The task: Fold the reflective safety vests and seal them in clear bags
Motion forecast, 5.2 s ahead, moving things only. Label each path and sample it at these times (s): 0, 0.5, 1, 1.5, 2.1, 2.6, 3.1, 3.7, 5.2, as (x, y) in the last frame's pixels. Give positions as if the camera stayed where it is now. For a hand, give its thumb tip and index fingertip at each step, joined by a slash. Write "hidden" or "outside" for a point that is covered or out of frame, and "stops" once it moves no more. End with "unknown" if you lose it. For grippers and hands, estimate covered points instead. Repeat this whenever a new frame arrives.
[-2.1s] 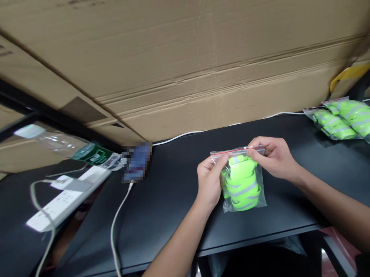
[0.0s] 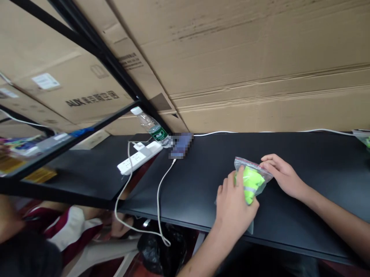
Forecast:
sealed clear bag with folded neon vest: (247, 185) (148, 182) (150, 171) stops
neon reflective strap vest: outside outside outside (283, 164) (273, 156) (277, 159) (277, 156) (270, 163) (281, 175)
clear zip bag: outside outside outside (282, 166) (272, 157) (277, 162) (281, 156) (272, 163) (281, 176)
left hand: (250, 200)/(244, 169) (160, 180)/(153, 175) (212, 173)/(213, 166) (264, 153)/(260, 152) (265, 164)/(261, 161) (272, 166)/(265, 161) (260, 155)/(250, 142) (265, 162)/(257, 146) (277, 176)/(272, 162)
right hand: (264, 163)/(262, 161) (334, 165)/(333, 160) outside (306, 170)/(296, 170) (281, 165)/(276, 158) (275, 170)/(276, 173) (308, 149)/(301, 153) (299, 162)/(301, 156) (281, 178)/(273, 161)

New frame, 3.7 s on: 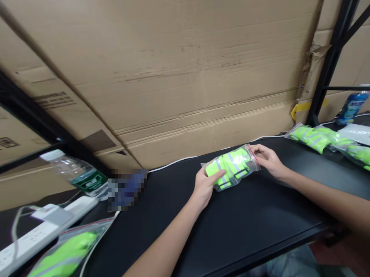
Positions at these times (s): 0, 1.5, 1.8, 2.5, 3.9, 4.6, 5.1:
neon reflective strap vest: (230, 168) (242, 176) (238, 172) (240, 170) (234, 176) (236, 182) (235, 181)
clear zip bag: (231, 168) (241, 177) (235, 173) (230, 174) (210, 154) (224, 153) (278, 136)
left hand: (226, 171)/(219, 160) (240, 179)/(234, 169) (230, 170)/(221, 174) (217, 167)/(214, 169) (195, 155)/(196, 156) (214, 158)/(215, 160) (234, 186)/(227, 175)
right hand: (251, 159)/(252, 156) (244, 180)/(236, 169) (244, 172)/(242, 170) (247, 170)/(248, 169) (246, 179)/(240, 170) (240, 148)/(240, 153) (288, 130)/(290, 134)

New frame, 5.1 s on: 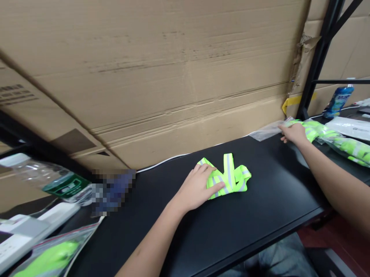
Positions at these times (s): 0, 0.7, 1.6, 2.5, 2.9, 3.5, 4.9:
neon reflective strap vest: (227, 178) (225, 178) (220, 185) (223, 182) (233, 196) (225, 200) (232, 204)
left hand: (225, 183)/(219, 172) (213, 190)/(212, 185) (216, 213)/(218, 209) (218, 207)/(223, 200) (243, 232)/(237, 212) (201, 227)/(188, 206) (231, 221)/(219, 206)
right hand: (279, 125)/(280, 129) (238, 188)/(233, 179) (241, 200)/(238, 195) (244, 193)/(242, 191) (258, 218)/(248, 190) (250, 193)/(255, 191) (261, 222)/(250, 198)

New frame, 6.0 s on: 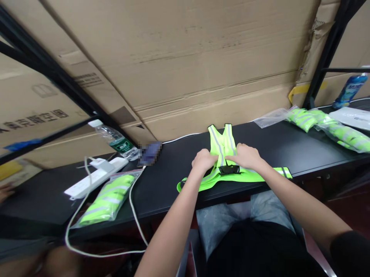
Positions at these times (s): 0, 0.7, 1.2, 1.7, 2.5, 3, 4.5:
neon reflective strap vest: (227, 162) (225, 161) (224, 162) (225, 160) (224, 157) (223, 158) (220, 158)
left hand: (219, 158)/(213, 158) (218, 150)/(215, 152) (220, 147)/(215, 146) (211, 148)/(209, 148) (205, 148)/(202, 147) (204, 148)/(201, 142) (224, 178)/(227, 163)
right hand: (224, 155)/(237, 151) (229, 159)/(233, 156) (225, 145)/(231, 153) (230, 148)/(234, 148) (236, 141)/(238, 140) (235, 141)/(236, 132) (229, 176)/(227, 171)

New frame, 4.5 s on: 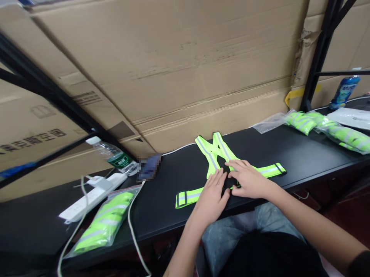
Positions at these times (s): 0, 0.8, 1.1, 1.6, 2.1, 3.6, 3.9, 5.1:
left hand: (228, 189)/(229, 172) (224, 187)/(222, 170) (201, 187)/(202, 181) (211, 201)/(213, 187) (223, 201)/(212, 185) (224, 190)/(225, 181) stops
right hand: (233, 186)/(230, 181) (250, 177)/(244, 173) (242, 175)/(234, 171) (211, 175)/(209, 173) (213, 177)/(209, 171) (242, 183)/(239, 179) (241, 182)/(238, 178) (233, 189)/(229, 184)

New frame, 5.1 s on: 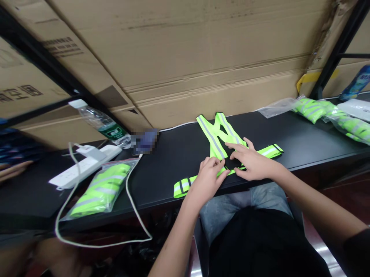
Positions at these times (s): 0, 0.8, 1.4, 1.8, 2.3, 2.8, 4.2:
left hand: (228, 170)/(228, 162) (229, 171)/(228, 162) (229, 171)/(228, 163) (229, 172)/(229, 163) (228, 173)/(226, 165) (221, 186)/(216, 163) (199, 176)/(191, 172)
right hand: (235, 169)/(231, 163) (271, 148)/(278, 154) (273, 145)/(280, 143) (268, 133)/(277, 132) (234, 162)/(225, 161) (226, 182)/(225, 164) (221, 194)/(228, 166)

